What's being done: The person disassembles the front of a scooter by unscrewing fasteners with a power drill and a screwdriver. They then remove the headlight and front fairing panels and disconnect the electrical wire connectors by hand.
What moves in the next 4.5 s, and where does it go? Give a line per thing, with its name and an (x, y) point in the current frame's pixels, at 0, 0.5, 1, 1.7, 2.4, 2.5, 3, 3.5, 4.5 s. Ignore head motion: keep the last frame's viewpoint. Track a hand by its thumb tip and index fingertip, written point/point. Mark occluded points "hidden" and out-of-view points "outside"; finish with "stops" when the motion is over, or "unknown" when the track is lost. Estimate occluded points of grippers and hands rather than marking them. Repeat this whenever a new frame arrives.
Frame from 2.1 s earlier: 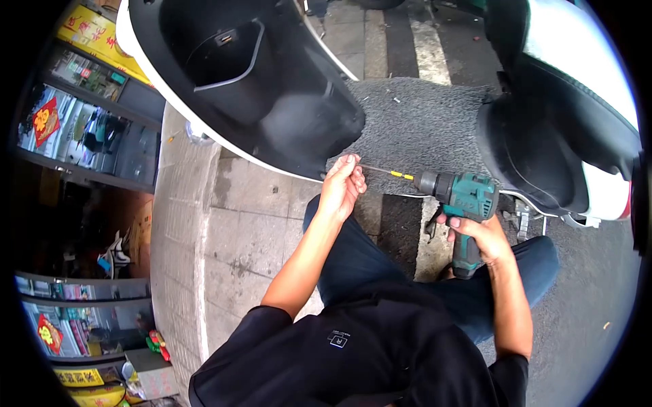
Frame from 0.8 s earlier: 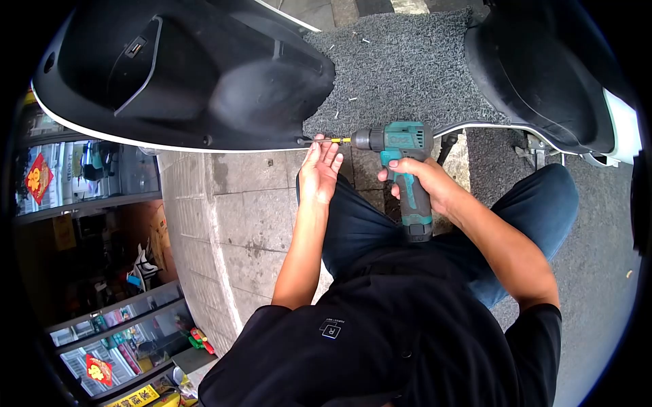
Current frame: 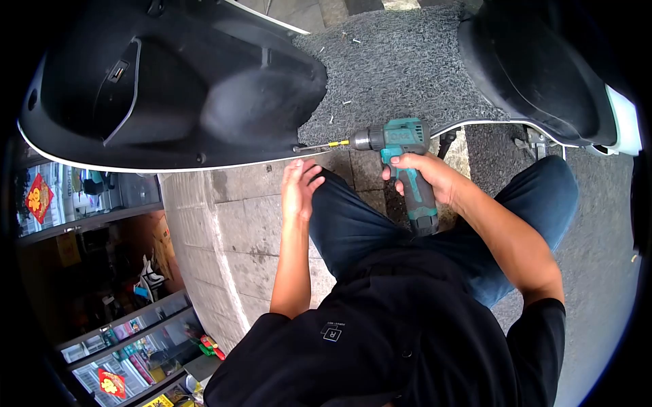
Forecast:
teal cordless drill: (403, 146) (408, 146) (449, 152) (491, 103) (480, 102) (481, 111) (356, 204) (298, 205) (334, 197)
left hand: (299, 163)/(302, 159) (296, 161)/(285, 144) (329, 132)/(334, 128) (331, 124)/(330, 114) (370, 123)/(366, 122) (402, 150)/(401, 146) (330, 245)/(341, 226) (306, 211)/(309, 198) (333, 205)/(344, 190)
right hand: (394, 159)/(388, 161) (399, 160)/(394, 162) (434, 170)/(424, 158) (473, 133)/(468, 111) (473, 125)/(459, 115) (470, 136)/(458, 121) (359, 226)/(357, 201) (313, 215)/(309, 197) (332, 152)/(334, 152)

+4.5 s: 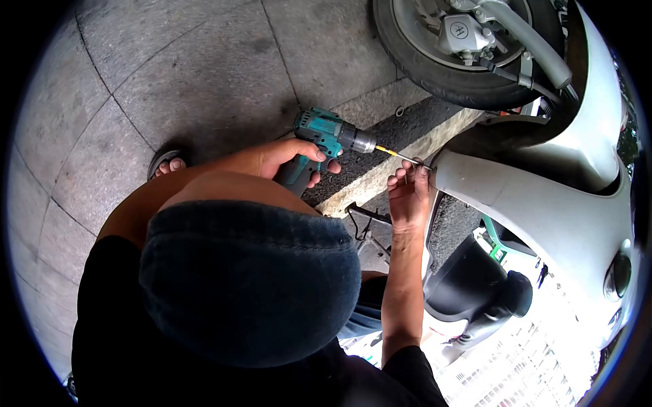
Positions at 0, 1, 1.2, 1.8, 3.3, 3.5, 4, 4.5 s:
teal cordless drill: (319, 137) (321, 138) (321, 139) (324, 123) (444, 35) (442, 48) (438, 46) (430, 51)
left hand: (321, 158)/(338, 153) (322, 157)/(340, 155) (322, 158)/(339, 155) (326, 143)/(343, 144) (417, 45)/(430, 43) (417, 58)/(426, 46) (414, 58)/(419, 46) (382, 53)/(398, 41)
right hand: (425, 168)/(418, 162) (423, 167)/(417, 162) (423, 168)/(417, 163) (423, 167)/(421, 157) (447, 182)/(462, 175) (444, 182)/(454, 175) (441, 199)/(451, 193) (435, 184)/(451, 177)

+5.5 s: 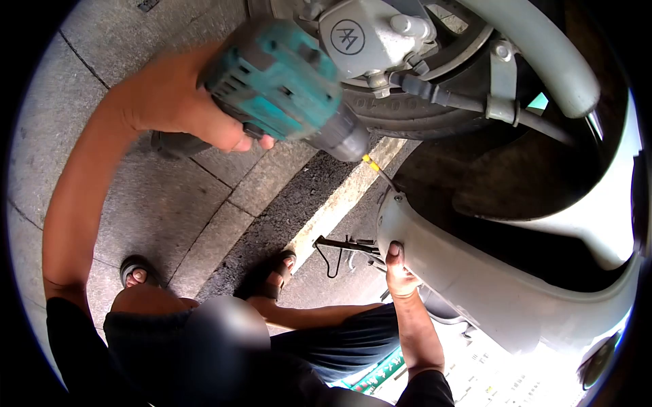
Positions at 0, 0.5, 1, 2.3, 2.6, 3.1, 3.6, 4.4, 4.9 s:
teal cordless drill: (273, 90) (206, 190) (209, 212) stops
left hand: (240, 152)/(273, 100) (214, 220)/(219, 199) (385, 338)/(396, 245) (495, 321)/(564, 294) (505, 333)/(584, 312) (532, 353)/(581, 377) unknown
right hand: (390, 238)/(408, 221) (386, 241)/(394, 236) (415, 292)/(434, 278) (450, 323)/(466, 315) (476, 345)/(489, 339) (506, 366)/(508, 359) (511, 367)/(514, 362) (526, 380)/(523, 366) (443, 373)/(457, 370)

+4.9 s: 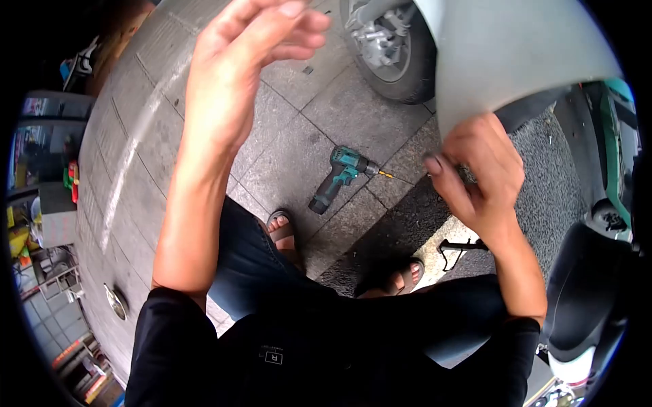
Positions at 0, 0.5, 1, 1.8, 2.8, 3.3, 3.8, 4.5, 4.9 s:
left hand: (285, 9)/outside (362, 193)/(375, 160) (193, 347)/(198, 349) (47, 228)/(45, 223) (60, 109)/(61, 114) unknown
right hand: (430, 151)/(454, 152) (363, 229)/(365, 218) outside (490, 383)/(470, 406) outside unknown

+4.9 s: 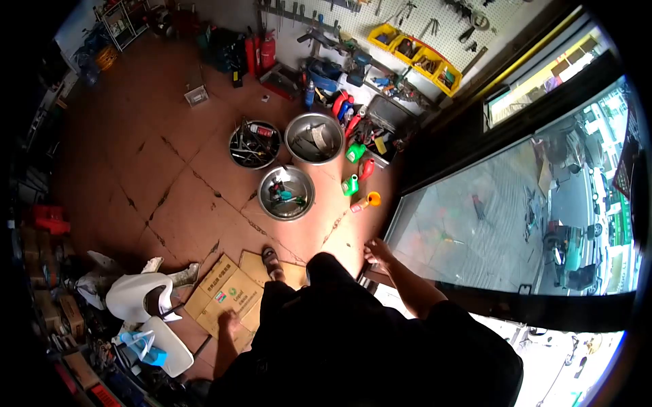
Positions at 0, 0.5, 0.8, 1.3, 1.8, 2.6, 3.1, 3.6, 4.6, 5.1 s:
orange T-handle screwdriver: hidden hidden hidden hidden (359, 170) (398, 361) (440, 372) (472, 373) (540, 326) (549, 326)
left hand: (235, 301)/(236, 300) (234, 228)/(233, 223) (267, 237)/(265, 239) (265, 189)/(263, 194) (296, 174)/(297, 176) (375, 314)/(370, 313) (412, 306)/(407, 306) (483, 308)/(478, 307) (549, 289)/(546, 290) (563, 288)/(561, 287)
right hand: (364, 242)/(364, 244) (385, 113)/(388, 115) (386, 90)/(387, 86) (393, 81)/(392, 79) (359, 166)/(358, 167) (393, 365)/(396, 362) (446, 370)/(440, 371) (473, 369)/(471, 369) (541, 325)/(540, 325) (549, 327)/(548, 327)

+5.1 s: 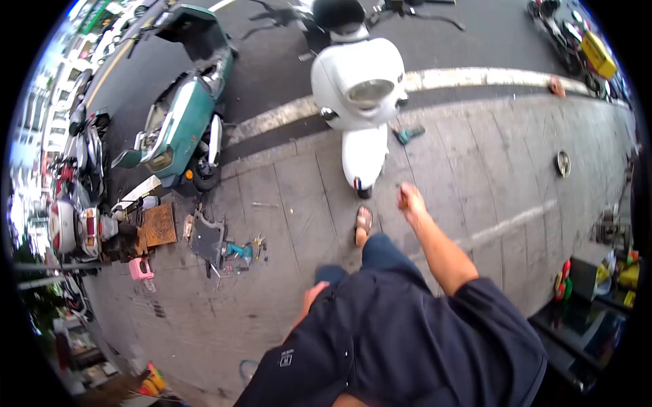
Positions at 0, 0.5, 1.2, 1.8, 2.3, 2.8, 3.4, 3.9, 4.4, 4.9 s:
orange T-handle screwdriver: (401, 189) (385, 149) (378, 159) (384, 153) (381, 157) (382, 156) (384, 155) (381, 153) (378, 153) (385, 155)
left hand: (331, 291)/(329, 284) (294, 228)/(298, 235) (294, 196)/(291, 204) (353, 146)/(354, 144) (358, 146)/(358, 145) (374, 131)/(377, 133) (378, 138)/(382, 142) (380, 140)/(382, 149) (383, 151)/(385, 157) (382, 150)/(383, 155)
right hand: (402, 185)/(402, 185) (389, 151)/(389, 151) (381, 162)/(380, 160) (384, 159)/(385, 153) (382, 161)/(382, 154) (383, 161)/(383, 154) (389, 159)/(385, 153) (381, 164)/(385, 152) (377, 172)/(379, 164) (398, 174)/(401, 166)

